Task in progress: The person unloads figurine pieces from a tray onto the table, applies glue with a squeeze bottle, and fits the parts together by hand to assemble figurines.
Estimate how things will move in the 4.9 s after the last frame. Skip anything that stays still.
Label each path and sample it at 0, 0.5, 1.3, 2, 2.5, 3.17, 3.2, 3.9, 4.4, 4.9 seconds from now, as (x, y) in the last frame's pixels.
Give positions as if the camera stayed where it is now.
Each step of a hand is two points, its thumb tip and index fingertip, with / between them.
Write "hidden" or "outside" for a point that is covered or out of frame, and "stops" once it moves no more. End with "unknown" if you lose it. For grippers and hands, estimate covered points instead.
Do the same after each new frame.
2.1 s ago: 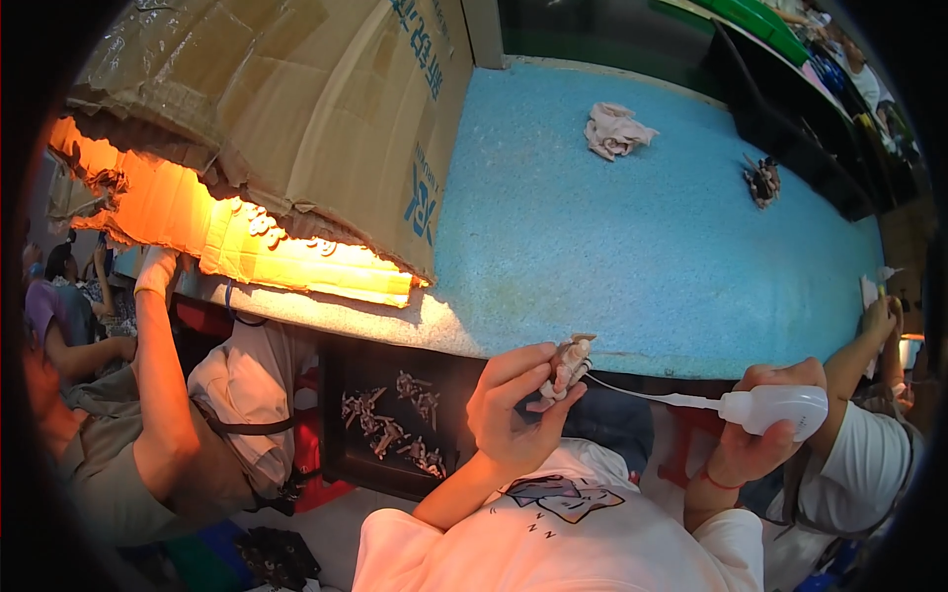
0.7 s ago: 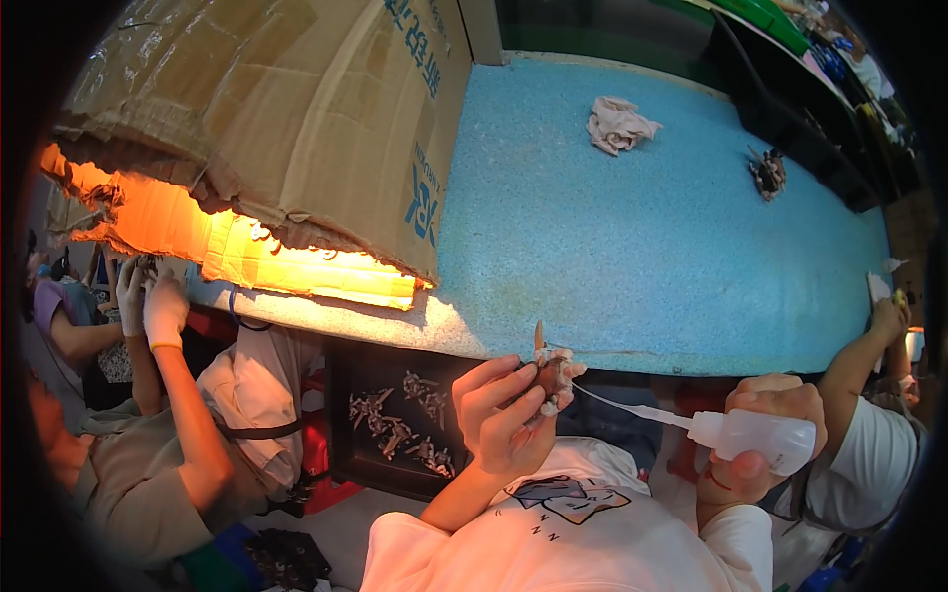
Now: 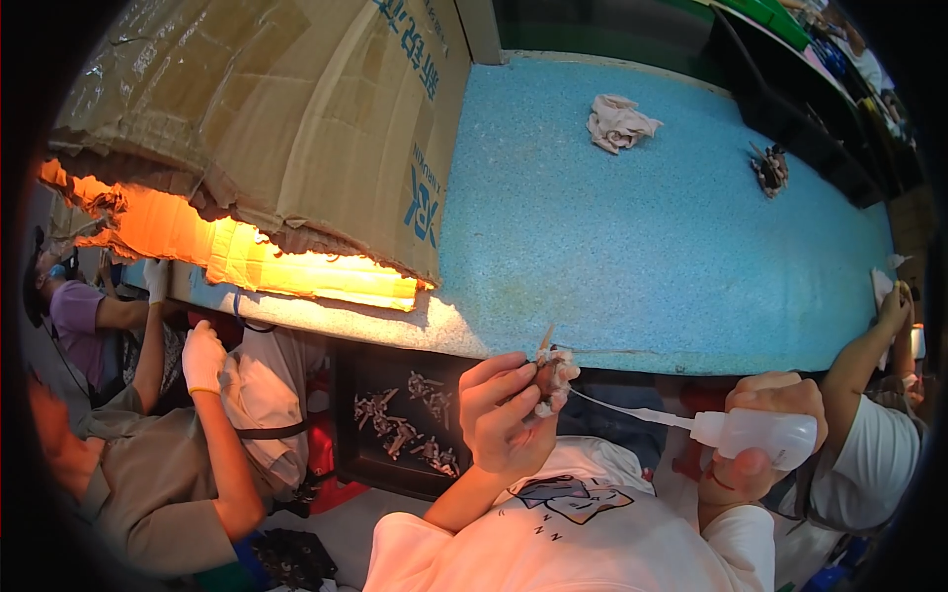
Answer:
brown and white figurine with sword: (551, 377) (551, 381) (559, 394) (556, 395) stops
left hand: (559, 385)/(531, 394) (566, 390)/(527, 390) (578, 408)/(524, 398) stops
right hand: (721, 475)/(749, 395) (733, 456)/(733, 397) (766, 459)/(749, 401) (742, 475)/(744, 412) (720, 491)/(741, 416) (737, 481)/(750, 412) (741, 478)/(751, 411) (736, 471)/(740, 409) (733, 466)/(736, 402) (734, 467)/(739, 401)

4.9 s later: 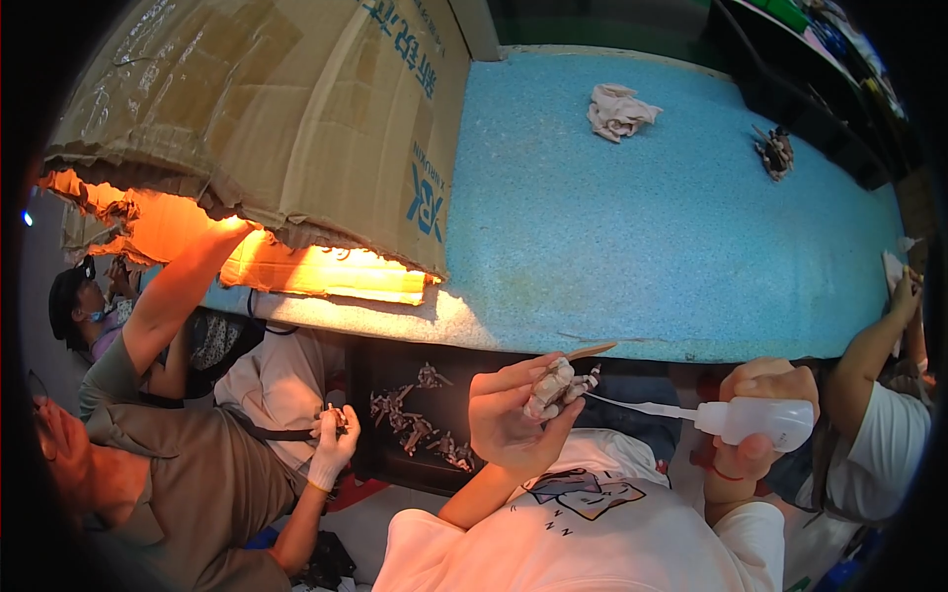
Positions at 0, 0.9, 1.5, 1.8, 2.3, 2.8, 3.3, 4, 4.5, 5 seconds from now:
white glue squeeze bottle: (757, 422) (756, 441) (725, 448) (728, 452) (724, 447) (740, 444) (741, 432) (737, 443) (736, 437) (778, 348)
right hand: (736, 455)/(743, 388) (749, 483)/(755, 397) (694, 476)/(725, 406) (699, 486)/(728, 411) (699, 486)/(727, 406) (725, 485)/(740, 400) (722, 469)/(738, 401) (715, 480)/(734, 406) (719, 474)/(733, 402) (800, 369)/(780, 312)

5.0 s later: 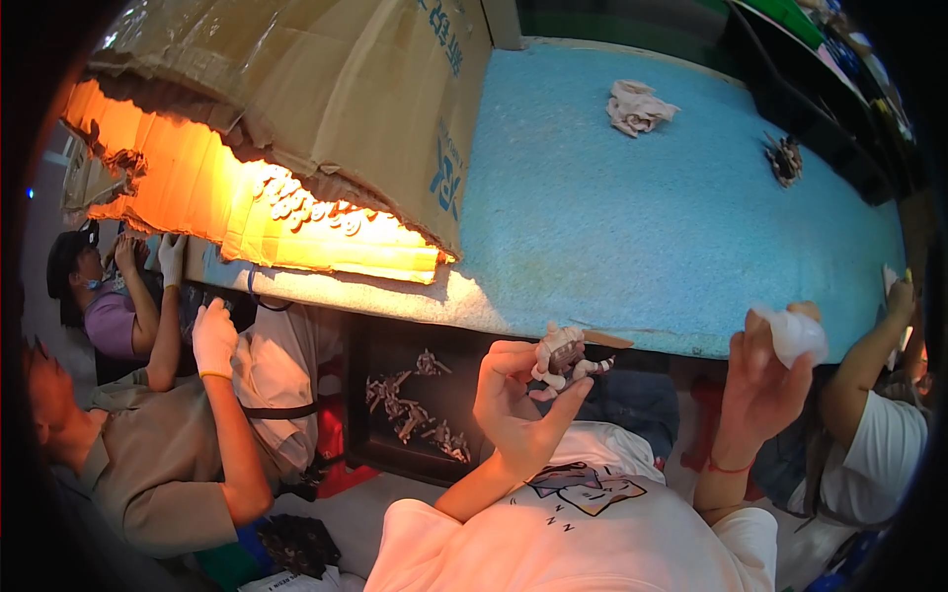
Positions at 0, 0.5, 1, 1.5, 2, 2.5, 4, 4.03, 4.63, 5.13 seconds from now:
brown and white figurine with sword: (561, 360) (520, 361) (470, 380) (409, 420) (398, 454) (404, 443) (629, 321) (630, 322) (633, 331) (641, 326)
white glue squeeze bottle: (792, 337) (664, 229) (545, 153) (535, 161) stops
left hand: (585, 382)/(544, 360) (536, 384)/(495, 366) (489, 402)/(446, 385) (435, 435)/(389, 418) (418, 466)/(379, 454) (428, 455)/(385, 445) (619, 336)/(620, 319) (619, 335)/(620, 319) (617, 340)/(625, 331) (626, 341)/(631, 328)
right hand: (811, 360)/(792, 306) (654, 243)/(669, 202) (543, 173)/(546, 133) (412, 276)/(383, 270) (367, 159)/(377, 158) (353, 154)/(372, 152) (679, 344)/(674, 317) (678, 345)/(671, 316) (672, 348)/(671, 327) (662, 352)/(669, 330)

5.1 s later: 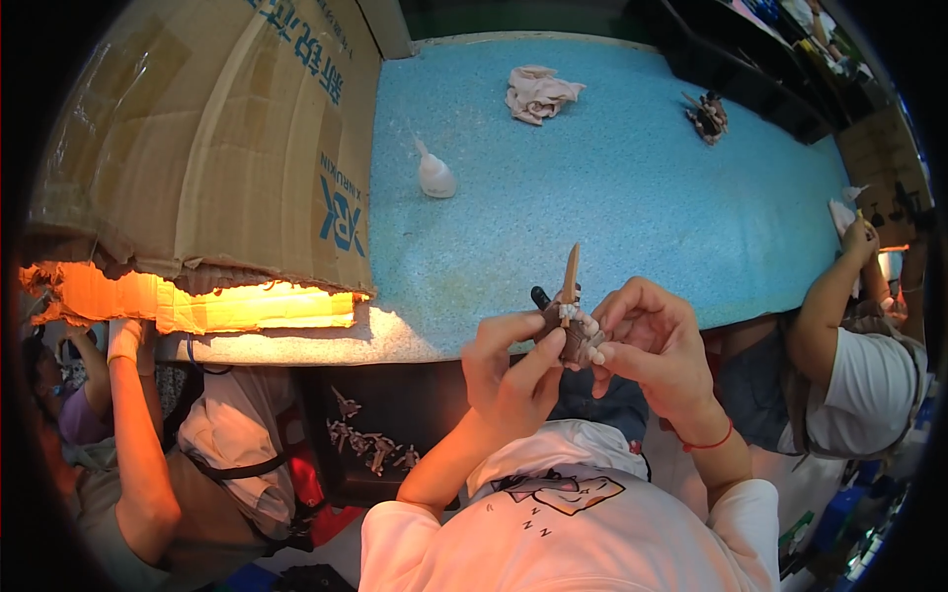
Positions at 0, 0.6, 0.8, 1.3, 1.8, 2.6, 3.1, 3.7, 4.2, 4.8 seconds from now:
brown and white figurine with sword: (569, 332) (577, 324) (580, 323) (584, 323) (603, 348) (606, 360) (616, 363) (638, 366) (632, 364) (638, 370)
left hand: (558, 347)/(555, 337) (577, 366)/(540, 300) (580, 361)/(546, 301) (590, 356)/(557, 300) (601, 383)/(586, 320) (604, 392)/(601, 333) (604, 397)/(614, 342) (624, 402)/(630, 347) (625, 398)/(623, 346) (618, 410)/(632, 347)
right hand: (596, 354)/(600, 329) (603, 358)/(619, 335) (608, 357)/(626, 332) (609, 357)/(625, 335) (639, 372)/(626, 324) (638, 378)/(619, 344) (640, 385)/(621, 318) (666, 395)/(659, 319) (654, 385)/(646, 309) (662, 394)/(664, 301)

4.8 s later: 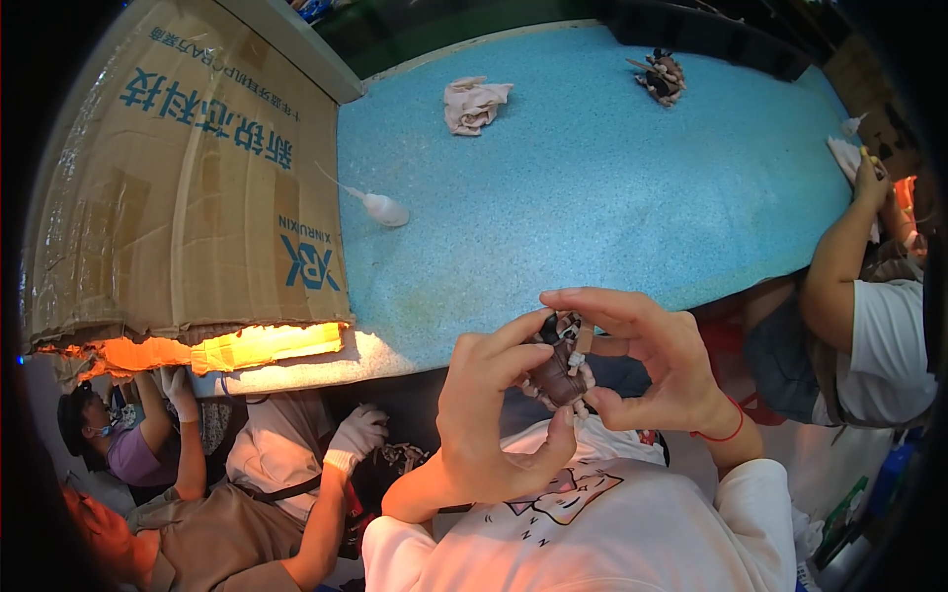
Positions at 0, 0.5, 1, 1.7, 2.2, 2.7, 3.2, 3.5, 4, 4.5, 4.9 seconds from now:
brown and white figurine with sword: (558, 369) (556, 371) (564, 370) (557, 366) (560, 363) (538, 360) (563, 380) (567, 389) (569, 403) (569, 392) (571, 390)
left hand: (557, 408)/(538, 348) (562, 409)/(533, 345) (567, 409)/(538, 336) (561, 412)/(518, 331) (561, 404)/(521, 336) (558, 397)/(508, 309) (508, 406)/(568, 342) (495, 396)/(582, 360) (486, 409)/(566, 370) (504, 361)/(591, 369) (501, 358)/(595, 370)
right hand: (596, 390)/(568, 296) (595, 391)/(565, 295) (603, 396)/(571, 298) (610, 420)/(628, 243) (587, 410)/(629, 224) (552, 407)/(598, 235) (574, 419)/(563, 341) (571, 416)/(579, 349) (570, 426)/(585, 362) (583, 399)/(588, 358) (572, 400)/(599, 366)

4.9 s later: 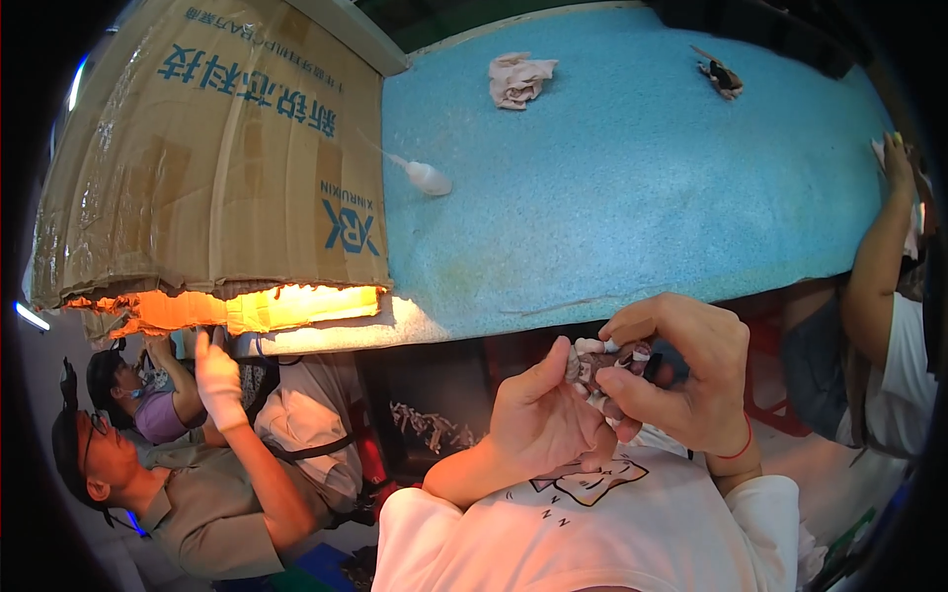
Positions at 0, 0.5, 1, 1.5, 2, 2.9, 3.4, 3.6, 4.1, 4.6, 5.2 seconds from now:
brown and white figurine with sword: (603, 369) (609, 387) (614, 428) (605, 394) (598, 391) (575, 384) (587, 366) (597, 359) (601, 350) (621, 335) (627, 310)
left hand: (535, 331)/(629, 350) (536, 370)/(628, 368) (549, 415)/(626, 402) (551, 359)/(613, 374) (542, 371)/(614, 375) (604, 429)/(573, 347) (610, 413)/(577, 334) (607, 406)/(588, 328) (602, 381)/(600, 322) (614, 372)/(616, 311) (621, 347)/(617, 293)
right hand: (602, 378)/(633, 345) (600, 393)/(616, 354) (591, 457)/(613, 393) (594, 388)/(613, 364) (599, 391)/(599, 356) (575, 414)/(557, 319) (595, 385)/(580, 283) (603, 380)/(603, 270) (606, 377)/(615, 280) (627, 361)/(638, 265) (629, 328)/(650, 228)

